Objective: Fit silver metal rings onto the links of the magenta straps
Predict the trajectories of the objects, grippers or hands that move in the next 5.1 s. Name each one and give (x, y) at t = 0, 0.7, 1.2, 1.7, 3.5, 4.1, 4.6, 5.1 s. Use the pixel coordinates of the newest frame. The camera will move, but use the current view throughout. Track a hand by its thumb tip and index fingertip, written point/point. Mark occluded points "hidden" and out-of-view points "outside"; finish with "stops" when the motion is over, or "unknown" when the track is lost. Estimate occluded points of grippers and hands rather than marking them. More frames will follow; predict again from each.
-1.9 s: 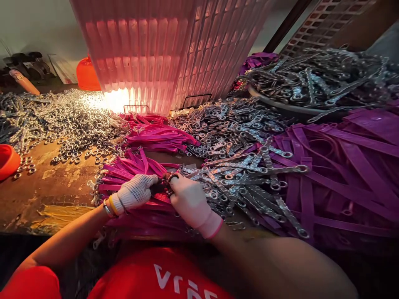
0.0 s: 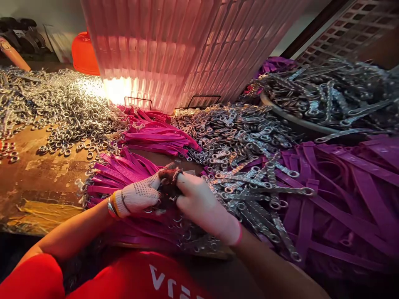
magenta strap: hidden hidden hidden (184, 145) (144, 180) hidden hidden hidden
handful of silver rings: (156, 199) (159, 192) hidden hidden hidden (151, 189) (152, 200) (149, 203)
silver metal link: (175, 177) (180, 180) (200, 180) (189, 177) (189, 191) hidden hidden hidden
silver metal link: hidden hidden hidden hidden hidden (203, 176) (176, 176) (165, 175)
left hand: (173, 202)/(182, 175) (178, 179)/(172, 180) (205, 140)/(203, 140) (182, 157)/(170, 168) (121, 167)/(124, 160) (161, 163)/(176, 172) (158, 162)/(174, 175) (153, 161)/(168, 179)
right hand: (181, 191)/(165, 183) (183, 196)/(178, 195) (208, 195)/(199, 193) (199, 190)/(186, 179) (202, 201)/(197, 198) (217, 180)/(206, 174) (173, 192)/(157, 176) (170, 194)/(158, 184)

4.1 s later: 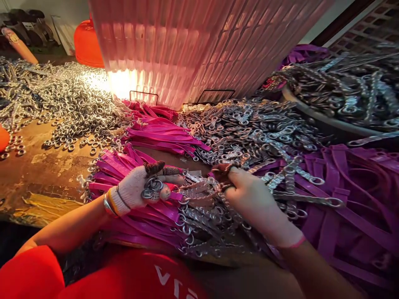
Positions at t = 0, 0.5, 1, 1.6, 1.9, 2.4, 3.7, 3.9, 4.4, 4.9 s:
magenta strap: hidden hidden hidden hidden hidden hidden (178, 137) (169, 144) (148, 165) (149, 168)
handful of silver rings: (152, 189) (153, 200) (149, 204) hidden hidden hidden hidden hidden hidden hidden
silver metal link: (209, 178) (179, 178) (168, 176) (179, 184) (192, 174) (187, 178) (205, 174) (194, 174) (177, 188) (176, 194)
left hand: (163, 162)/(179, 173) (161, 161)/(177, 175) (155, 160)/(171, 179) (167, 185)/(168, 183) (167, 200)/(174, 193) (169, 185)/(173, 179) (183, 141)/(189, 140) (175, 156)/(176, 164) (165, 197)/(162, 204) (166, 199)/(160, 211)
right hand: (224, 182)/(212, 175) (175, 194)/(159, 176) (172, 195)/(160, 185) (178, 183)/(172, 173) (182, 177)/(182, 169) (172, 181)/(176, 177) (213, 184)/(197, 171) (203, 186)/(187, 171) (185, 199)/(178, 194) (182, 208)/(176, 206)

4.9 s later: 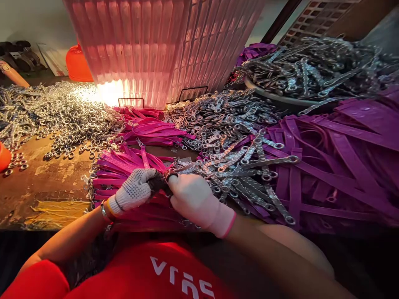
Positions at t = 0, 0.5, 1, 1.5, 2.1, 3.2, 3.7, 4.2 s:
magenta strap: (144, 158) (140, 166) hidden hidden hidden hidden hidden hidden
handful of silver rings: hidden hidden (149, 171) (149, 184) (142, 183) (153, 177) hidden hidden
silver metal link: (170, 177) (189, 177) hidden hidden hidden hidden hidden hidden
silver metal link: hidden hidden (213, 154) (177, 172) (175, 171) (180, 163) (187, 161) (184, 159)
left hand: (162, 180)/(159, 191) (115, 154)/(118, 150) (157, 150)/(172, 156) (165, 163)/(177, 164) (154, 160)/(161, 164) (168, 161)/(170, 164) (175, 123)/(174, 122) unknown
right hand: (176, 186)/(172, 187) (199, 174)/(194, 171) (227, 154)/(221, 155) (177, 177)/(156, 167) (169, 171)/(164, 167) (180, 173)/(177, 174) (192, 170)/(182, 164) (194, 168)/(181, 159)

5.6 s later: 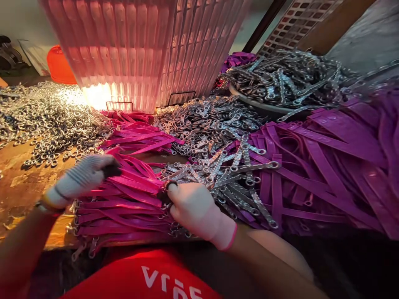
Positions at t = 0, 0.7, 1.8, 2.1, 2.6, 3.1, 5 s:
magenta strap: hidden hidden hidden hidden (160, 137) (120, 163) (135, 182)
silver metal link: hidden (209, 174) (162, 179) (175, 167) (183, 164) (163, 177) (185, 193)
left hand: (118, 175)/(121, 176) (140, 164)/(152, 167) (151, 186)/(151, 184) (169, 156)/(174, 157) (172, 145)/(171, 147) (154, 175)/(145, 191) (107, 162)/(112, 163)
right hand: (173, 199)/(169, 199) (220, 179)/(212, 183) (163, 196)/(162, 196) (180, 177)/(178, 182) (194, 176)/(182, 171) (170, 190)/(164, 192) (207, 176)/(202, 171)

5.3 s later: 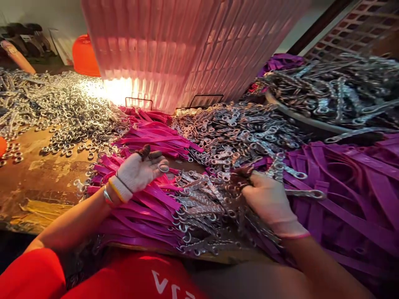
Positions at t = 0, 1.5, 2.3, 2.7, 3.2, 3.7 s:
magenta strap: hidden hidden hidden (169, 136) (166, 141) (137, 162)
handful of silver rings: (163, 168) (177, 189) hidden hidden hidden hidden
silver metal link: (236, 180) (189, 189) (196, 173) (203, 172) (191, 174) (180, 182)
left hand: (152, 149)/(159, 152) (179, 188)/(181, 174) (189, 157)/(192, 158) (177, 138)/(176, 137) (177, 152)/(174, 159) (171, 188)/(165, 196)
right hand: (243, 181)/(232, 179) (190, 198)/(172, 176) (200, 189)/(195, 191) (211, 188)/(200, 182) (199, 189)/(185, 179) (185, 195)/(180, 199)

